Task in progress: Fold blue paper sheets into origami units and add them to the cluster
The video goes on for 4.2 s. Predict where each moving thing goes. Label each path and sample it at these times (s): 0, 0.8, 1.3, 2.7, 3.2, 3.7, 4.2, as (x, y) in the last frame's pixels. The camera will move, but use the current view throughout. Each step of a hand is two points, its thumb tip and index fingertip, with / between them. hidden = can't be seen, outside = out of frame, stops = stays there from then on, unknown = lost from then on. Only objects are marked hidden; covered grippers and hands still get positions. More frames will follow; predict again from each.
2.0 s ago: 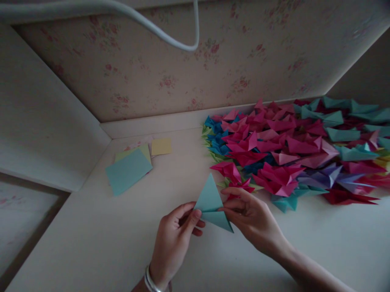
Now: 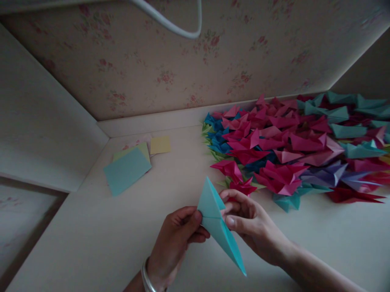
left hand: (206, 211)/(211, 217) (206, 211)/(211, 215) (206, 212)/(211, 214) (204, 211)/(211, 217) (203, 212)/(206, 223) (203, 211)/(205, 221) (204, 210)/(208, 217)
right hand: (225, 220)/(221, 199) (224, 224)/(221, 200) (224, 220)/(223, 197) (227, 223)/(219, 206) (225, 218)/(214, 210) (224, 219)/(213, 218) (227, 208)/(223, 203)

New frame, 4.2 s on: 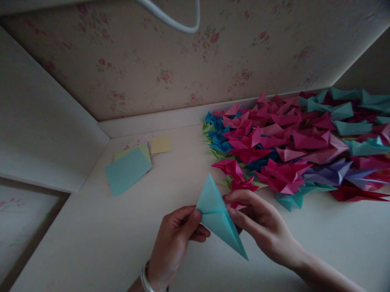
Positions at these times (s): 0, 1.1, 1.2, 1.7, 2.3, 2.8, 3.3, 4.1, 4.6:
light blue folded origami paper: (217, 215) (226, 236) (227, 235) (216, 227) (214, 230) (215, 243) (203, 236) (210, 215) (206, 216)
left hand: (205, 210)/(209, 216) (209, 212)/(221, 216) (209, 213)/(220, 216) (200, 209)/(202, 206) (204, 212)/(207, 227) (202, 212)/(206, 226) (197, 203)/(196, 216) (215, 235)/(211, 208) (210, 229)/(213, 227)
right hand: (228, 208)/(224, 203) (223, 221)/(218, 199) (225, 223)/(217, 202) (229, 208)/(217, 215) (216, 210)/(217, 220) (210, 217)/(215, 238) (218, 234)/(206, 214) (224, 204)/(221, 218) (222, 215)/(219, 227)

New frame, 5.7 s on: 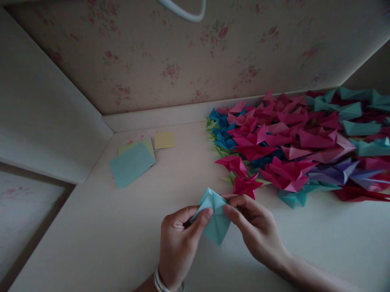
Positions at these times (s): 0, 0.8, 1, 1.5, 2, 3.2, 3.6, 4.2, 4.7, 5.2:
light blue folded origami paper: (214, 215) (218, 219) (216, 220) (214, 238) (214, 233) (208, 242) (212, 247) (215, 221) (221, 234) (219, 222)
left hand: (210, 209)/(212, 222) (207, 213)/(212, 200) (205, 209)/(208, 203) (209, 209)/(211, 212) (208, 210)/(209, 221) (206, 201)/(205, 214) (211, 205)/(211, 218) (215, 218)/(219, 227) (213, 228)/(217, 220) (205, 222)/(216, 221)
right hand: (225, 205)/(228, 216) (229, 203)/(236, 205) (227, 205)/(230, 206) (215, 218)/(214, 208) (214, 219)/(213, 209) (219, 236)/(206, 233) (222, 237)/(208, 238) (219, 214)/(214, 217) (230, 218)/(223, 220) (233, 214)/(225, 211)

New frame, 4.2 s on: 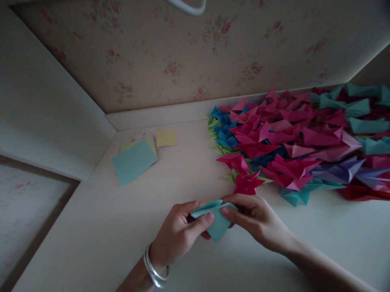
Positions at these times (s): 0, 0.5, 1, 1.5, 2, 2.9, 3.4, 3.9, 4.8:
light blue folded origami paper: (216, 218) (222, 230) (220, 219) (217, 202) (216, 203) (223, 226) (213, 200) (217, 216) (217, 215)
left hand: (216, 214)/(220, 224) (214, 224)/(218, 217) (206, 219)/(217, 218) (212, 215)/(216, 199) (210, 205)/(213, 213) (221, 219)/(223, 236) (210, 206)/(218, 198) (218, 212)/(220, 204) (217, 214)/(216, 197)
right hand: (220, 211)/(215, 214) (231, 215)/(224, 216) (234, 211)/(226, 208) (220, 207)/(222, 181) (219, 209)/(217, 190) (225, 202)/(226, 220) (216, 217)/(214, 210) (218, 217)/(217, 217) (217, 218)/(216, 209)

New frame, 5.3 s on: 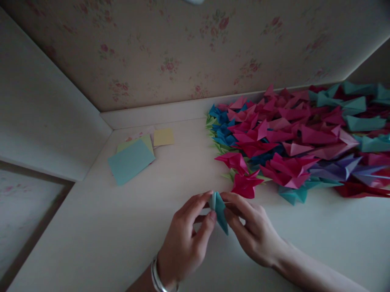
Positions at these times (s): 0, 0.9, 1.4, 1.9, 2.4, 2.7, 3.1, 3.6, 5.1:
light blue folded origami paper: (219, 212) (222, 212) (229, 216) (216, 216) (216, 216) (213, 214) (221, 217) (216, 210) (220, 209)
left hand: (215, 213)/(217, 194) (213, 222)/(217, 196) (225, 232)/(222, 197) (204, 215)/(215, 197) (211, 222)/(215, 206) (209, 210)/(213, 205) (224, 238)/(225, 209) (209, 216)/(216, 211) (210, 218)/(222, 201)
right hand: (226, 210)/(216, 203) (227, 214)/(217, 199) (233, 214)/(218, 203) (229, 212)/(212, 201) (236, 221)/(218, 211) (229, 217)/(217, 213) (233, 218)/(228, 206) (225, 214)/(225, 217) (225, 197)/(226, 199)

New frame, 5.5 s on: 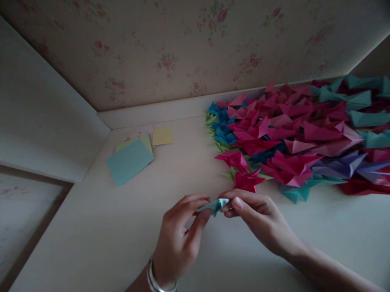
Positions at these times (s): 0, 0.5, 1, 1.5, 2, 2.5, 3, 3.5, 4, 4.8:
light blue folded origami paper: (215, 206) (215, 215) (215, 218) (218, 220) (219, 226) (223, 217) (214, 205) (213, 208) (213, 220) (215, 216)
left hand: (208, 211)/(214, 206) (218, 214)/(224, 214) (215, 212)/(219, 206) (212, 214)/(215, 208) (213, 219)/(213, 216) (214, 217)/(218, 213) (211, 210)/(211, 208) (212, 210)/(217, 222) (211, 212)/(214, 218) (214, 214)/(221, 227)
right hand: (227, 201)/(217, 202) (220, 215)/(217, 219) (222, 212)/(214, 214) (227, 212)/(225, 212) (230, 217)/(228, 215) (234, 210)/(229, 207) (223, 209)/(216, 213) (219, 210)/(214, 215) (217, 217)/(209, 218) (218, 213)/(218, 233)

